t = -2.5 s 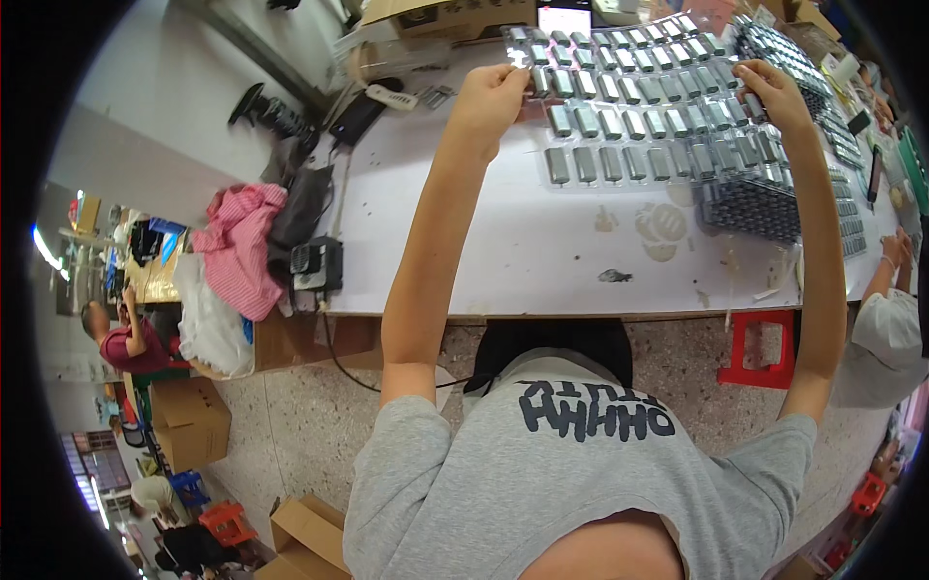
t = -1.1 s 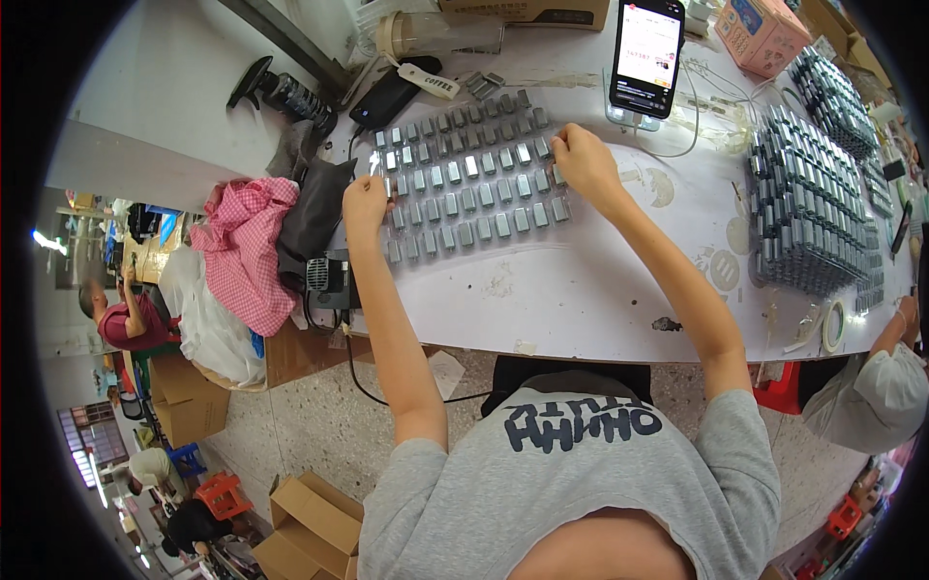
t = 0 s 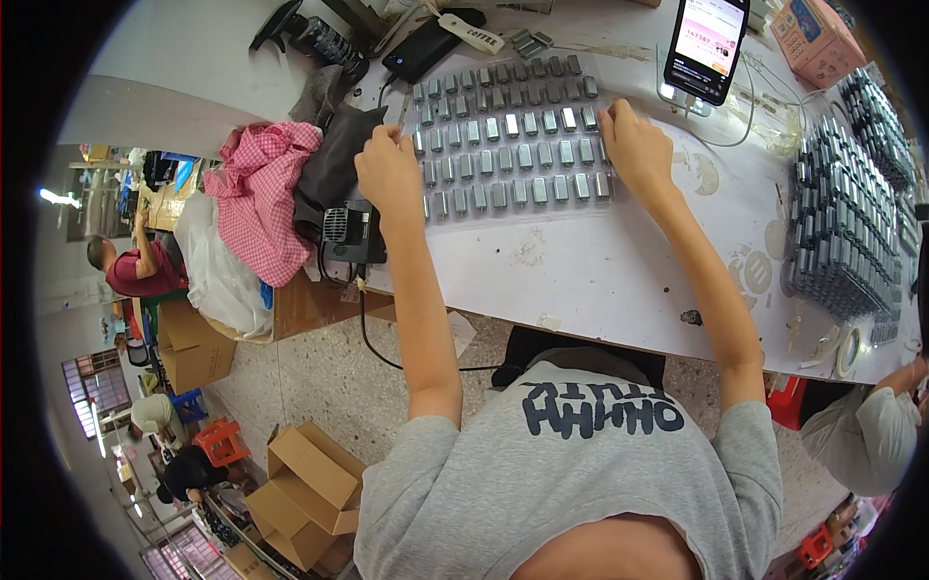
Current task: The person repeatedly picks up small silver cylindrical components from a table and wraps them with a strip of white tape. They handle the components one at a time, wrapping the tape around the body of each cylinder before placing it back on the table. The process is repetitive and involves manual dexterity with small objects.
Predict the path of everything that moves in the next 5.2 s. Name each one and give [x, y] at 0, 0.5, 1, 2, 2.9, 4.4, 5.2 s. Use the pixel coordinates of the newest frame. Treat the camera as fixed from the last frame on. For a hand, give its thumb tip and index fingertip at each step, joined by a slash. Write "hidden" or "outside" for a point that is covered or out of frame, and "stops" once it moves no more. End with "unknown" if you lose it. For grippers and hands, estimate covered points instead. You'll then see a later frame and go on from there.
clear plastic tray of silver motors: [511, 139] [508, 139] [509, 141] [499, 140] [529, 143] [539, 140] [539, 140]
roll of white tape: [849, 351] [849, 351] [849, 351] [849, 351] [849, 351] [848, 362] [831, 471]
left hand: [409, 136]/[395, 133] [415, 144]/[405, 139] [412, 141]/[409, 141] [456, 214]/[416, 195] [537, 224]/[525, 187] [709, 252]/[713, 246] [793, 454]/[819, 438]
right hand: [603, 115]/[617, 123] [611, 117]/[618, 118] [613, 117]/[618, 115] [594, 184]/[602, 194] [641, 181]/[640, 190] [830, 359]/[837, 357] [778, 466]/[799, 471]

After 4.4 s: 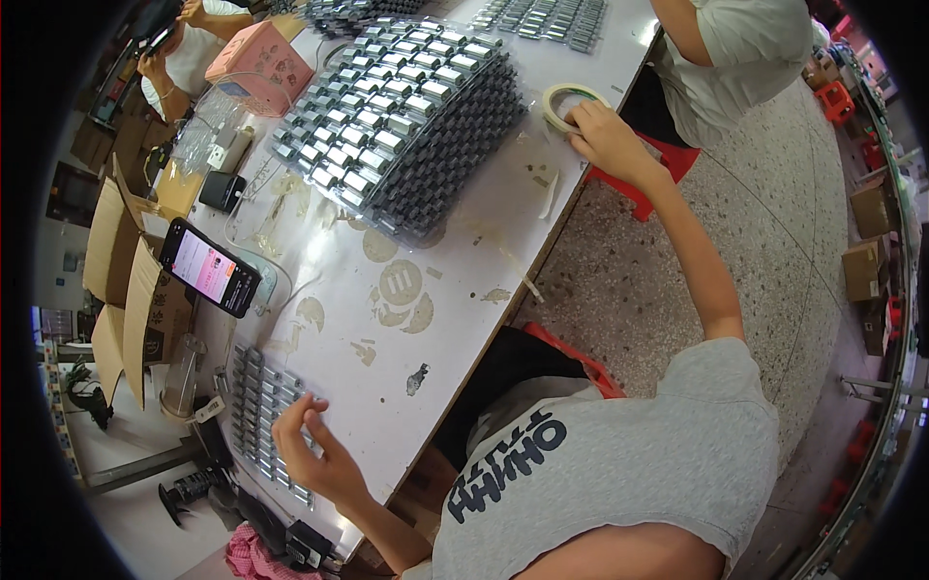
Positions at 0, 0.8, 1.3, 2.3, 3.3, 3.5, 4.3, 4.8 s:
roll of white tape: [575, 110] [596, 285] [564, 323] [697, 163] [722, 81] [616, 116] [609, 79] [571, 85]
strip of white tape: hidden [520, 360] [497, 390] [512, 371] [431, 421] [363, 421] [407, 305] [445, 350]
left hand: [306, 412]/[307, 401] [547, 369]/[516, 337] [467, 421]/[453, 418] [436, 473]/[419, 475] [309, 543]/[303, 545] [253, 540]/[257, 546] [253, 550]/[245, 548] [273, 565]/[231, 559]
right hand: [575, 133]/[576, 120] [586, 367]/[601, 346] [589, 386]/[605, 347] [704, 123]/[692, 131] [706, 77]/[730, 76] [647, 68]/[616, 77] [624, 66]/[622, 68] [566, 53]/[578, 33]

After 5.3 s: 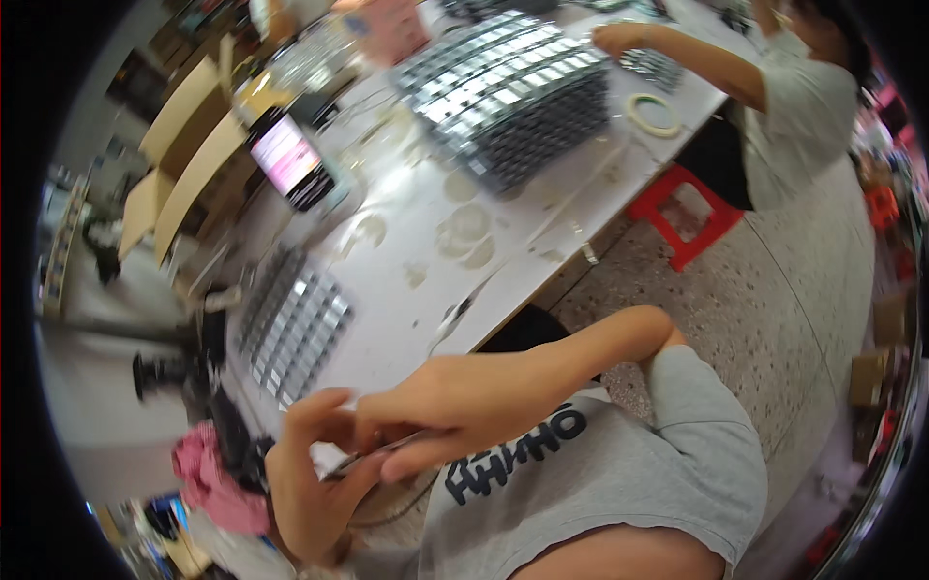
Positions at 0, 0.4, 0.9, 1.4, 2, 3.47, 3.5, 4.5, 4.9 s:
strip of white tape: [450, 322] [429, 408] [442, 505] [421, 446] [434, 283] hidden hidden [373, 301] [381, 283]
left hand: [380, 441]/[346, 401] [435, 518]/[416, 492] [422, 555]/[416, 550] [430, 518]/[411, 529] [369, 351]/[353, 377] [227, 364]/[213, 357] [234, 373]/[221, 365] [240, 349]/[230, 346] [233, 363]/[226, 362]
right hand: [402, 482]/[376, 443] [463, 510]/[437, 499] [495, 519]/[469, 517] [440, 534]/[365, 507] [384, 381]/[366, 344] [375, 272]/[374, 282] [372, 281]/[372, 290] [373, 298]/[374, 305] [382, 281]/[382, 290]

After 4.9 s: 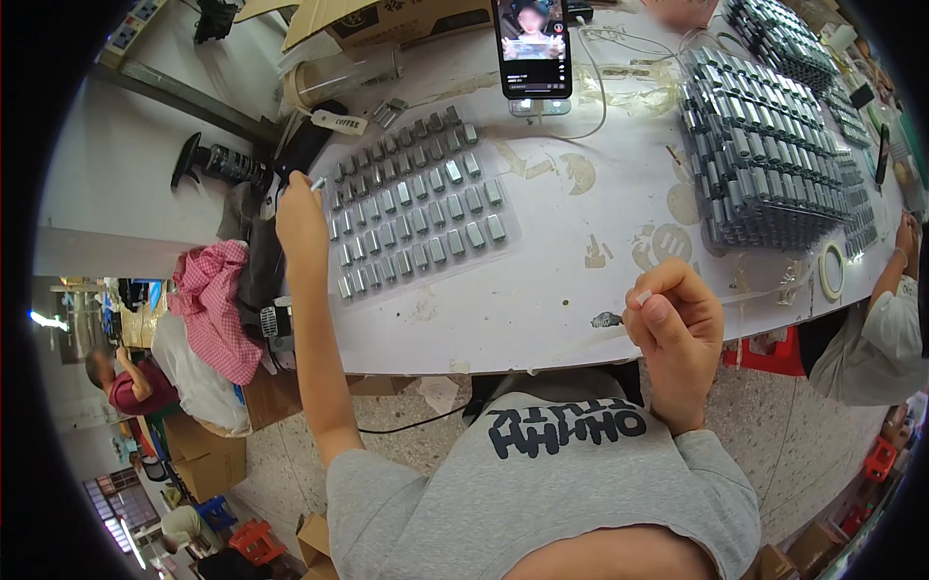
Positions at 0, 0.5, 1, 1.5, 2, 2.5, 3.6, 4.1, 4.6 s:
strip of white tape: [642, 297] [554, 352] [564, 406] [572, 411] [574, 375] [578, 377] [573, 330] [583, 340] [586, 369]
small silver motor: [316, 186] [506, 293] [564, 374] [569, 392] [573, 375] [572, 374] [571, 321] [583, 337] [569, 372]
left hand: [318, 192]/[309, 187] [502, 308]/[509, 267] [564, 398]/[559, 323] [586, 408]/[569, 350] [565, 384]/[565, 344] [592, 408]/[561, 327] [553, 340]/[569, 262] [588, 350]/[591, 293] [598, 408]/[544, 306]
right hand: [649, 301]/[633, 301] [577, 367]/[574, 348] [580, 426]/[596, 411] [583, 427]/[606, 414] [575, 392]/[615, 383] [600, 386]/[617, 388] [598, 340]/[602, 324] [615, 351]/[612, 345] [613, 364]/[608, 358]

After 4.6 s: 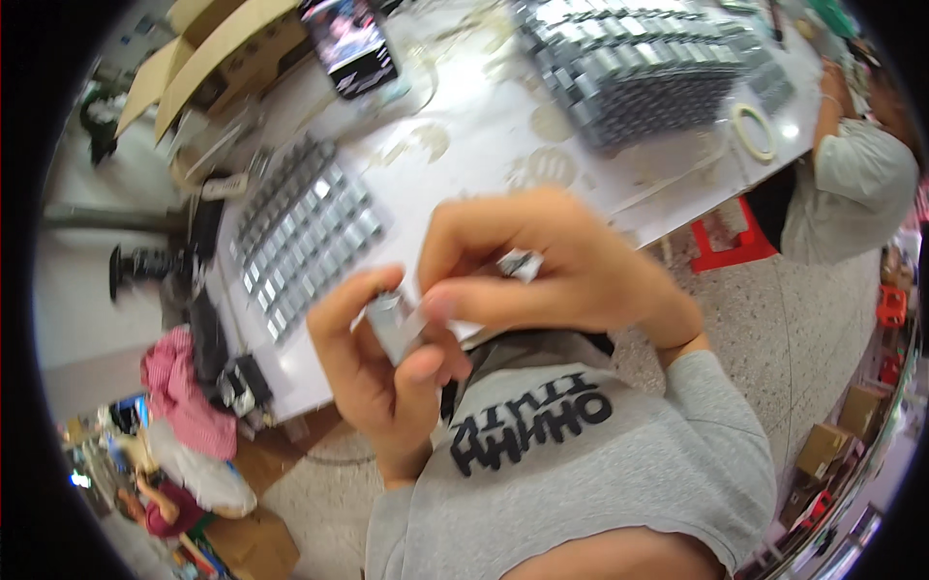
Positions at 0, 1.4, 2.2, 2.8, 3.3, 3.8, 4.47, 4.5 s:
strip of white tape: [417, 318] [586, 339] [590, 333] [484, 268] [476, 285] [467, 266] stops
small silver motor: [395, 326] [451, 298] [467, 282] [470, 274] [463, 290] [460, 264] [443, 268] [448, 271]
left hand: [431, 354]/[358, 271] [464, 315]/[432, 255] [536, 316]/[430, 214] [479, 307]/[443, 231] [509, 333]/[441, 245] [467, 286]/[418, 192] [483, 285]/[415, 223] [484, 288]/[414, 226]
right hand: [443, 301]/[449, 298] [514, 302]/[515, 281] [492, 286]/[485, 277] [507, 263]/[514, 260] [504, 276]/[527, 276] [488, 264]/[488, 261] [486, 265]/[496, 261] [489, 269]/[499, 265]

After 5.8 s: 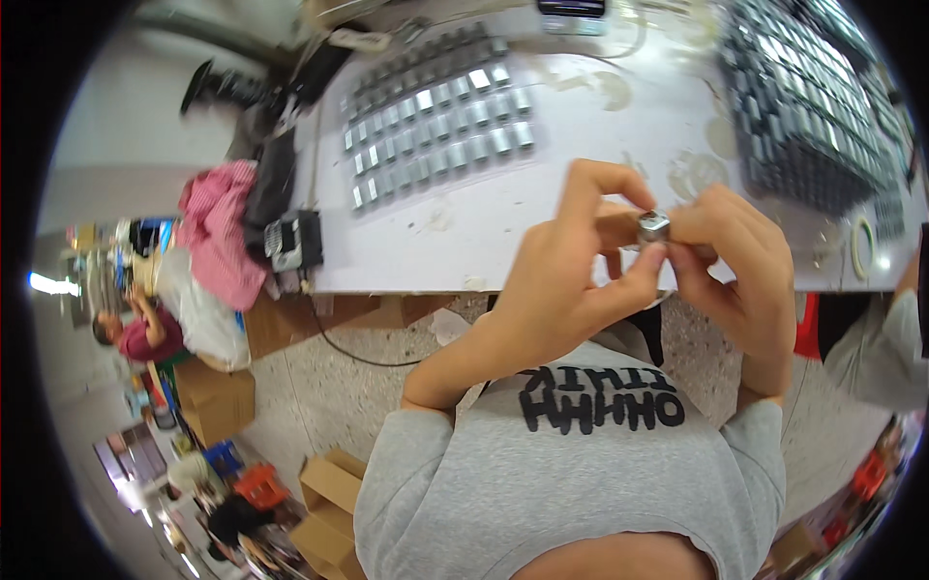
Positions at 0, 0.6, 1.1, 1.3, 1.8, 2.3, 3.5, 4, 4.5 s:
strip of white tape: [660, 297] [594, 214] [588, 195] [592, 199] [601, 205] [621, 233] [603, 223] [614, 229] hidden
small silver motor: [653, 229] [389, 126] [340, 93] [342, 91] hidden hidden [384, 75] stops
small silver motor: hidden hidden hidden hidden hidden [346, 95] [597, 199] [607, 213] [620, 173]
left hand: [656, 254]/[629, 189] [370, 123]/[400, 132] [340, 97]/[332, 92] [344, 97]/[337, 93] [346, 110]/[344, 99] [356, 94]/[353, 78] [583, 251]/[571, 161] [588, 257]/[588, 182] [592, 212]/[577, 165]
right hand: [674, 253]/[683, 237] [618, 287]/[624, 283] [623, 287]/[633, 271] [632, 313]/[646, 297] [645, 324]/[656, 306] [668, 351]/[669, 314] [615, 244]/[631, 244] [629, 244]/[654, 250] [603, 206]/[630, 198]

